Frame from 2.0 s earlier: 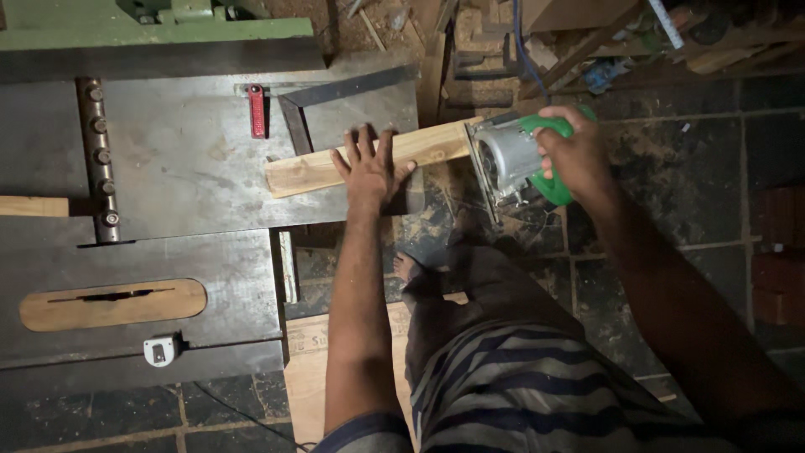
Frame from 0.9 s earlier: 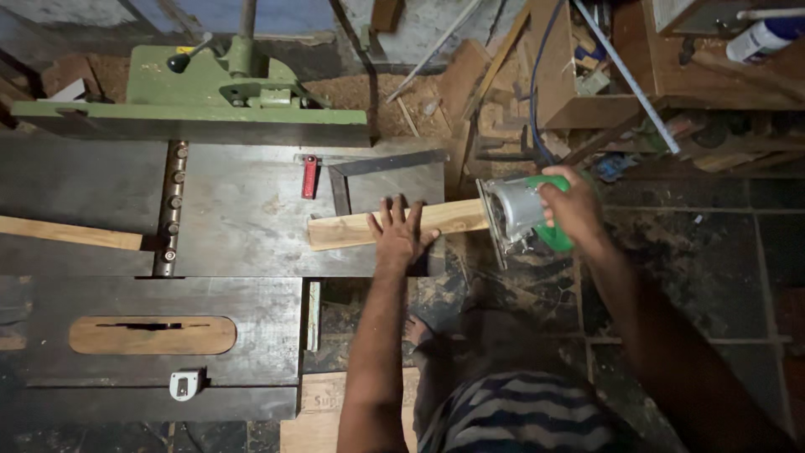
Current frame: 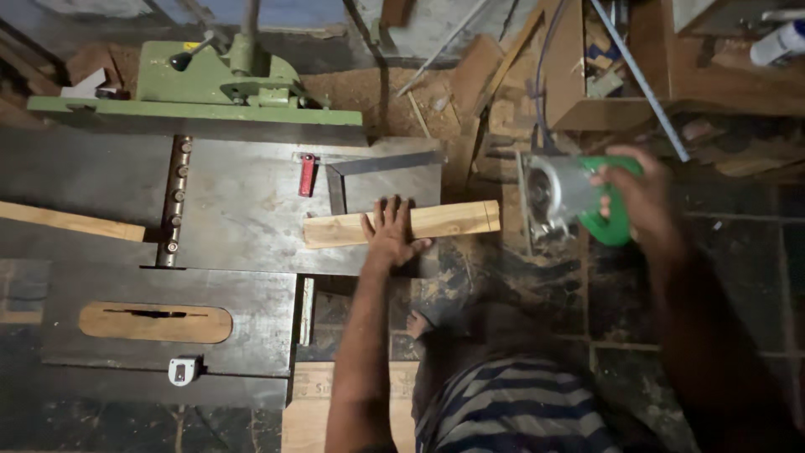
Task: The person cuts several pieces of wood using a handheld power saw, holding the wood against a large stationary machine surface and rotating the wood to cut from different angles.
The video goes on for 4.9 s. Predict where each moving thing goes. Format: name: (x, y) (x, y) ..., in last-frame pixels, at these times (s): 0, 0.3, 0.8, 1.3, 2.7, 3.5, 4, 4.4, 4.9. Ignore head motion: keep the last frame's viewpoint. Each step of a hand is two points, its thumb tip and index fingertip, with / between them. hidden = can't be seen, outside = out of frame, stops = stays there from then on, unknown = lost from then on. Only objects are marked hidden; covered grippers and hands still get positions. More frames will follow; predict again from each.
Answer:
green and silver handheld circular saw: (572, 198) (605, 250) (614, 264) (611, 270) (599, 282) (589, 283) (598, 289) (597, 283) (574, 264)
pale wooden plank with dark grain: (402, 224) (409, 221) (417, 224) (420, 226) (421, 247) (412, 252) (381, 217) (389, 217) (404, 216)
left hand: (428, 246)/(406, 200) (418, 242)/(411, 199) (415, 228)/(421, 205) (420, 229)/(426, 205) (426, 268)/(410, 236) (433, 254)/(408, 221) (370, 228)/(366, 220) (406, 224)/(388, 203) (426, 230)/(420, 188)
right hand: (601, 176)/(605, 151) (637, 231)/(638, 210) (641, 248)/(642, 231) (637, 251)/(637, 236) (633, 269)/(632, 250) (626, 271)/(627, 254) (633, 276)/(631, 261) (626, 273)/(628, 254) (600, 251)/(600, 233)

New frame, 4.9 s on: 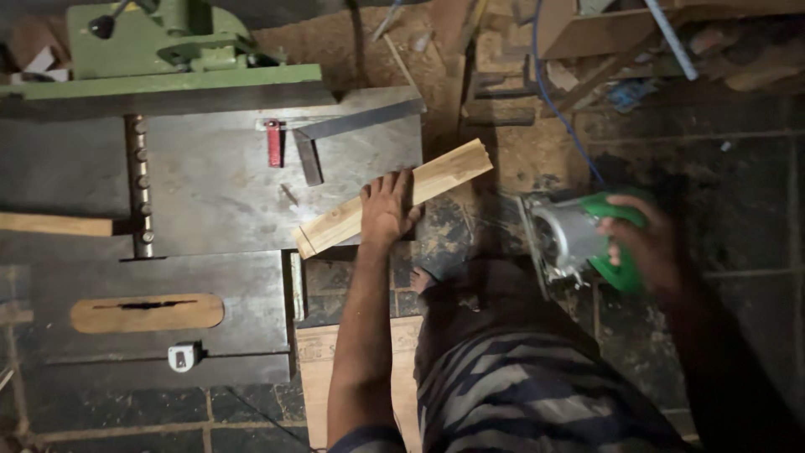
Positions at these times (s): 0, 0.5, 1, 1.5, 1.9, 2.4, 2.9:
green and silver handheld circular saw: (581, 239) (546, 212) (516, 205) (508, 198) (507, 191) (500, 175) (487, 141)
pale wooden plank with dark grain: (392, 199) (391, 201) (385, 203) (380, 204) (379, 204) (372, 210) (367, 211)
left hand: (418, 212)/(407, 167) (426, 212)/(402, 170) (423, 213)/(401, 171) (423, 211)/(400, 170) (422, 210)/(398, 171) (417, 214)/(395, 174) (416, 213)/(391, 174)
right hand: (610, 225)/(609, 203) (569, 198)/(574, 172) (539, 186)/(541, 162) (528, 175)/(533, 156) (524, 167)/(530, 147) (514, 148)/(519, 129) (502, 106)/(505, 89)

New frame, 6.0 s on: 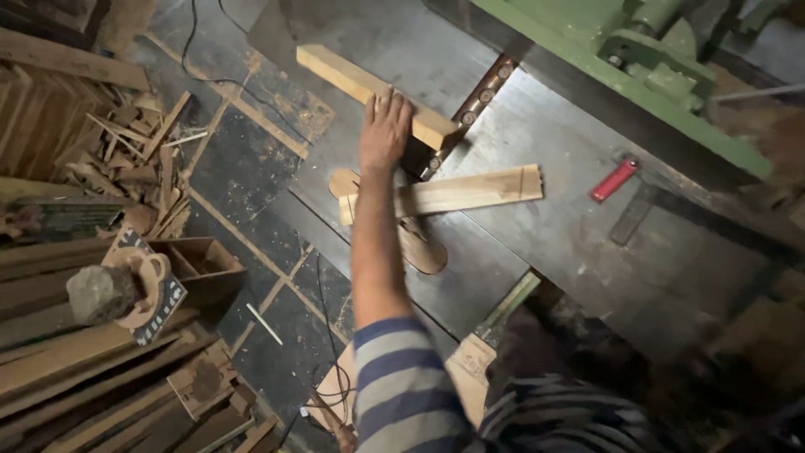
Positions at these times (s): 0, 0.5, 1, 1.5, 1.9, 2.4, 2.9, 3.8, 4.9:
smooth orange-tan wooden plank: (376, 96) (652, 242) (678, 297) (712, 295) (726, 337) (704, 315) (708, 297) (718, 298) (707, 297)
left hand: (404, 117)/(403, 97) (568, 245)/(604, 187) (671, 289)/(693, 269) (621, 264)/(641, 242) (636, 322)/(658, 295) (636, 301)/(677, 287) (689, 305)/(701, 271) (705, 299)/(697, 270) (681, 324)/(690, 273)
right hand: (616, 242)/(625, 228) (783, 404)/(798, 388) outside outside outside outside outside outside outside

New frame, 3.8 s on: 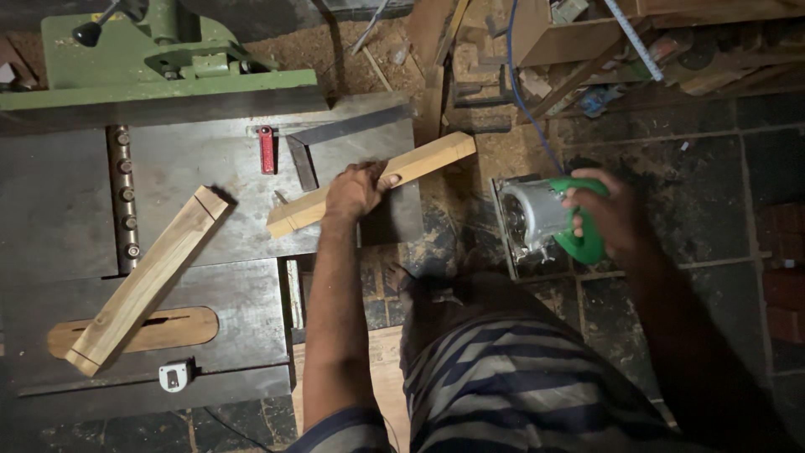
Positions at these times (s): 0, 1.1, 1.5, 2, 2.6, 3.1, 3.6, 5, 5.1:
green and silver handheld circular saw: (548, 218) (513, 197) (503, 191) (497, 183) (489, 162) (496, 105) (572, 204) (573, 227) (576, 229)
smooth orange-tan wooden plank: (372, 184) (373, 191) (372, 190) (369, 192) (367, 192) (372, 189) (375, 191) (367, 214) (369, 218)
left hand: (398, 176)/(385, 159) (414, 201)/(384, 165) (413, 200)/(382, 166) (411, 199)/(382, 164) (409, 199)/(381, 164) (407, 200)/(381, 164) (403, 203)/(385, 163) (388, 225)/(368, 190) (385, 229)/(372, 199)
right hand: (571, 197)/(572, 176) (530, 176)/(532, 156) (519, 169)/(524, 152) (514, 158)/(521, 141) (506, 134)/(510, 117) (516, 76)/(520, 56) (596, 184)/(600, 162) (600, 206)/(598, 187) (601, 208)/(600, 189)

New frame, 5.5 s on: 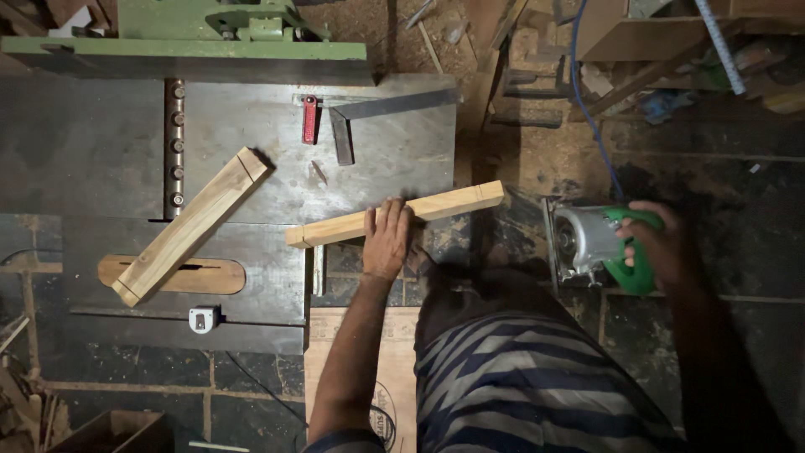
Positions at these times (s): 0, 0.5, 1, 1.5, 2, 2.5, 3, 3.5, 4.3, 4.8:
green and silver handheld circular saw: (597, 245) (591, 236) (542, 215) (529, 212) (530, 209) (517, 187) (514, 125) (598, 217) (619, 236) (615, 216)
smooth orange-tan wooden plank: (395, 214) (408, 187) (406, 180) (404, 180) (403, 180) (396, 182) (400, 185) (396, 180) (403, 182) (374, 196)
left hand: (403, 231)/(404, 205) (425, 203)/(417, 164) (437, 198)/(417, 154) (438, 198)/(418, 155) (436, 199)/(417, 156) (430, 201)/(411, 159) (427, 203)/(411, 159) (412, 203)/(406, 153) (408, 189)/(417, 166) (367, 211)/(370, 188)
right hand: (629, 227)/(630, 208) (619, 224)/(621, 202) (564, 201)/(568, 180) (548, 196)/(553, 179) (548, 191)/(554, 173) (534, 163)/(538, 147) (534, 98)/(539, 76) (634, 197)/(642, 178) (670, 224)/(672, 214) (636, 182)/(629, 177)

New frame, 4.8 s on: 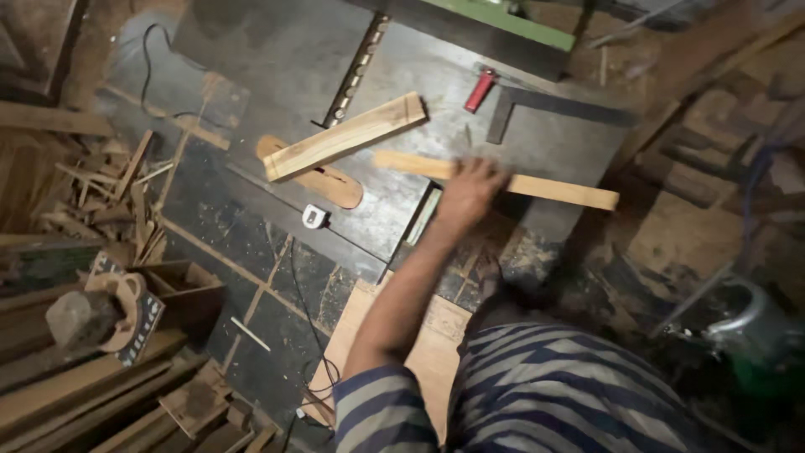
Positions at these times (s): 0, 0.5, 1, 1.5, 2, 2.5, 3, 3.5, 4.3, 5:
green and silver handheld circular saw: (736, 333) (716, 267) (579, 186) (573, 149) (567, 151) (561, 152) (561, 152) (559, 151) (556, 153) (575, 144)
smooth orange-tan wooden plank: (496, 180) (371, 190) stops
left hand: (490, 187)/(506, 168) (368, 194)/(377, 178) (378, 259)/(376, 269) (593, 216)/(575, 211) (573, 197)/(568, 200) (568, 193)/(568, 201) (568, 194)/(569, 204) (567, 194)/(568, 203) (556, 196)/(578, 203) (584, 185)/(581, 176)
right hand: (788, 312)/(780, 304) outside/(782, 278) (652, 166)/(633, 154) (634, 138)/(612, 121) (616, 151)/(600, 132) (611, 140)/(599, 132) (611, 141)/(598, 132) (610, 140)/(597, 131) (608, 136)/(592, 130) (620, 177)/(604, 201)

